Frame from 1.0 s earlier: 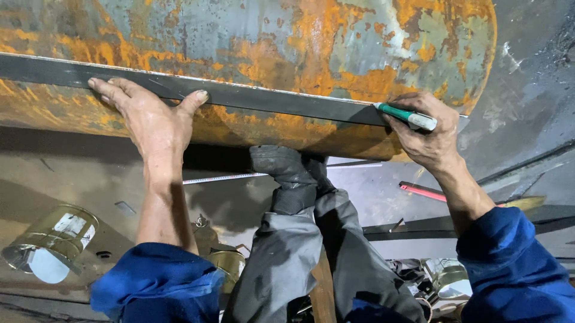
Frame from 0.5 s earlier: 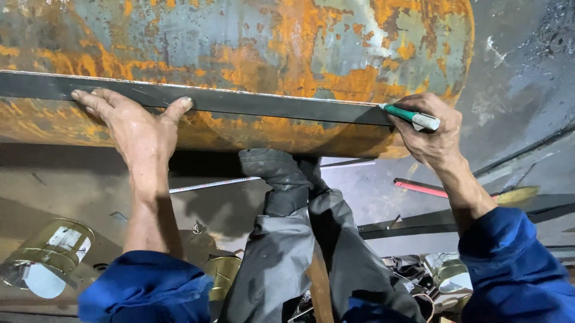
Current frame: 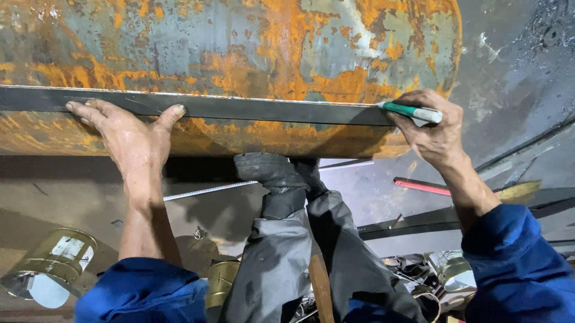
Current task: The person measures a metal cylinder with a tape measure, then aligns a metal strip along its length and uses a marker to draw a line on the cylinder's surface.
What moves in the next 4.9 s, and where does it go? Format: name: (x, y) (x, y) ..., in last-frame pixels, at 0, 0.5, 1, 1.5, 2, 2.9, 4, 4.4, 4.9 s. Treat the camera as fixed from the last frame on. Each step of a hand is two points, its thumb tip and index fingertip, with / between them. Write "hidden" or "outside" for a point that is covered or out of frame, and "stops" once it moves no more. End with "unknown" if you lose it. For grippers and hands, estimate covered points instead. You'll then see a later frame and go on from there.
long dark metal strip: (207, 107) (206, 106) (204, 106) (218, 108) (189, 107) (180, 103) (194, 112) (192, 111) (203, 111)
green and white marker: (411, 111) (398, 109) (399, 105) (394, 108) (390, 111) (389, 111) (419, 116) (440, 117) (465, 121)
left hand: (179, 111)/(84, 103) (180, 112)/(82, 102) (176, 111)/(87, 105) (347, 124)/(274, 113) (347, 118)/(274, 112) (349, 116)/(275, 111) (354, 119)/(275, 112) stops
right hand: (390, 113)/(395, 102) (375, 118)/(382, 105) (382, 113)/(388, 104) (380, 114)/(385, 104) (373, 114)/(381, 103) (373, 114)/(379, 102) (402, 119)/(409, 110) (421, 119)/(428, 110) (447, 120)/(456, 113)

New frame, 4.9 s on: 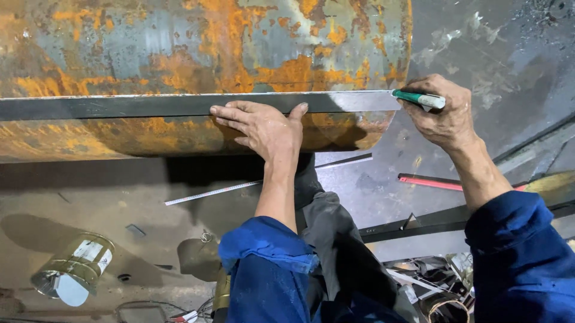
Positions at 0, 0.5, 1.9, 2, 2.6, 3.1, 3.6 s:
long dark metal strip: (148, 106) (151, 106) (50, 216) (35, 236) (79, 202) hidden hidden
green and white marker: (419, 99) (449, 105) (359, 228) (337, 236) (248, 196) (228, 231) (227, 184)
left hand: (305, 107)/(224, 104) (303, 107)/(223, 105) (68, 232)/(84, 216) (46, 260)/(63, 242) (102, 209)/(108, 206) (211, 297)/(204, 286) (215, 196)/(214, 189)
right hand: (401, 99)/(408, 91) (426, 105)/(435, 97) (360, 221)/(353, 214) (338, 222)/(332, 214) (242, 195)/(243, 198) (222, 226)/(226, 221) (227, 190)/(227, 181)

